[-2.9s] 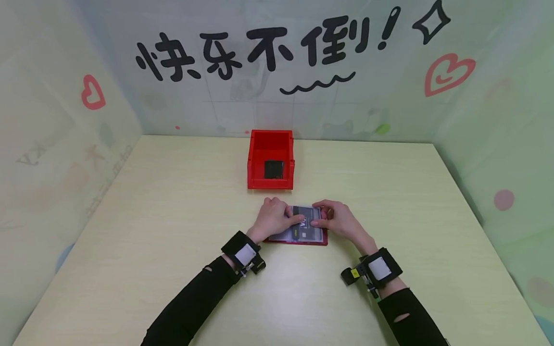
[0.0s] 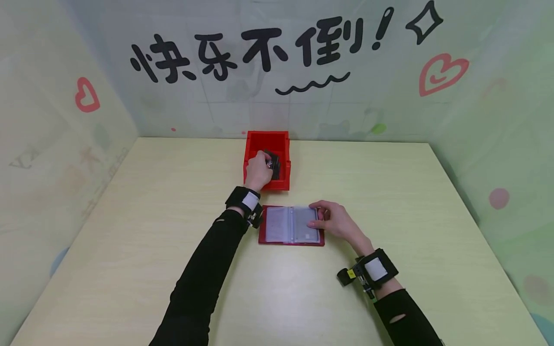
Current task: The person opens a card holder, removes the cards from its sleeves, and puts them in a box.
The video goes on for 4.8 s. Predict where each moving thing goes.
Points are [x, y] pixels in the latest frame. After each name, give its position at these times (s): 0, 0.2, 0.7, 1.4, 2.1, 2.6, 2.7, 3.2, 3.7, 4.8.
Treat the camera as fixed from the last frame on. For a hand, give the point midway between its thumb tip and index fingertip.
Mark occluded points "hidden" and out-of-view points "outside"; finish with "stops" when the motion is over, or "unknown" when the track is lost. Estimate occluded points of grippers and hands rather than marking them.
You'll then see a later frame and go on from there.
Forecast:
left hand: [266, 163] [268, 168] [272, 175] [271, 176] [287, 216] [287, 223] [286, 222] [290, 221] [290, 218] [273, 215]

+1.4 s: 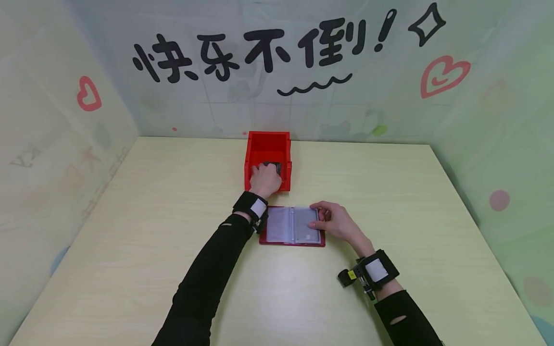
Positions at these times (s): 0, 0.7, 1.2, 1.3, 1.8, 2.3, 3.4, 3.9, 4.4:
left hand: [273, 177] [288, 216] [288, 223] [288, 223] [291, 222] [292, 219] [274, 215] [276, 208] [289, 211]

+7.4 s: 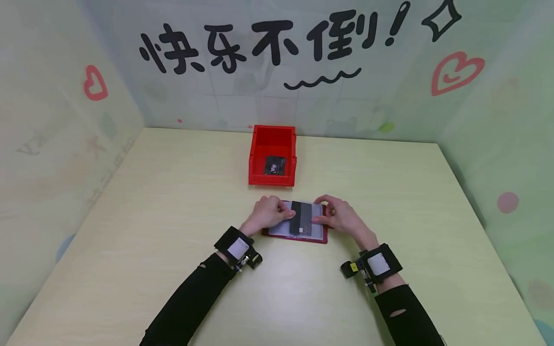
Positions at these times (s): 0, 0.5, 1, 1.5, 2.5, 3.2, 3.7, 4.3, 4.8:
plain black chip card: [301, 219] [301, 219] [292, 216] [282, 204] [274, 158] stops
left hand: [288, 214] [291, 216] [284, 213] [277, 200] [269, 154] [273, 163] [276, 170] stops

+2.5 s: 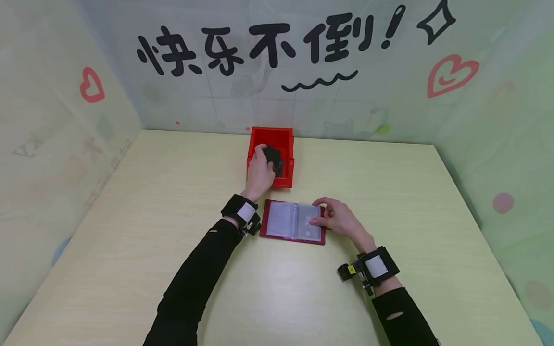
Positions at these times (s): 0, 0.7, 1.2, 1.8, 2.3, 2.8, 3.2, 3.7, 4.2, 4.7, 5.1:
left hand: [267, 156] [271, 165] [274, 171] [275, 173] [277, 171] [284, 198] [288, 216] [287, 213] [284, 206] stops
right hand: [307, 211] [308, 212] [308, 213] [308, 213] [308, 212] [308, 212] [310, 214] [306, 211] [294, 210] [305, 212] [308, 213]

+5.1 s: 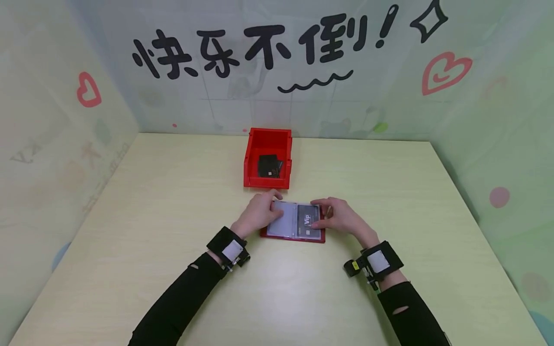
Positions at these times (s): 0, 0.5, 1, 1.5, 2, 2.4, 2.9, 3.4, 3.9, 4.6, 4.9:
black VIP card: [308, 221] [308, 221] [308, 221] [309, 222] [308, 221] [308, 222] [306, 221] [301, 221] [290, 219] [276, 201] [271, 183]
left hand: [279, 204] [295, 208] [296, 208] [296, 207] [295, 213] [294, 217] [293, 215] [292, 216] [285, 209] [270, 193] [264, 177]

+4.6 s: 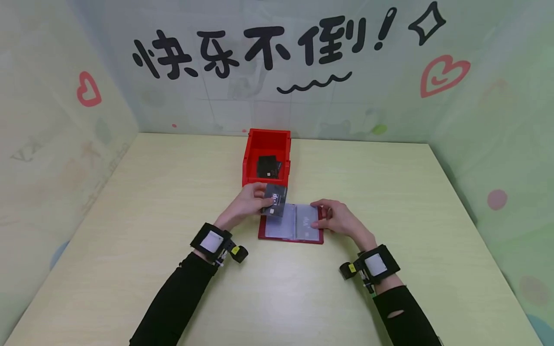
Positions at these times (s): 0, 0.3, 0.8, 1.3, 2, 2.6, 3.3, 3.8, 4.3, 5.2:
black VIP card: [274, 201] [270, 183] [269, 163] [270, 163] [273, 166] [277, 168] stops
left hand: [269, 192] [263, 177] [261, 159] [265, 163] [268, 170] [272, 171] [273, 164] [287, 214] [288, 216] [286, 212]
right hand: [306, 214] [307, 214] [307, 214] [307, 214] [307, 214] [307, 214] [308, 213] [307, 213] [309, 212] [295, 216]

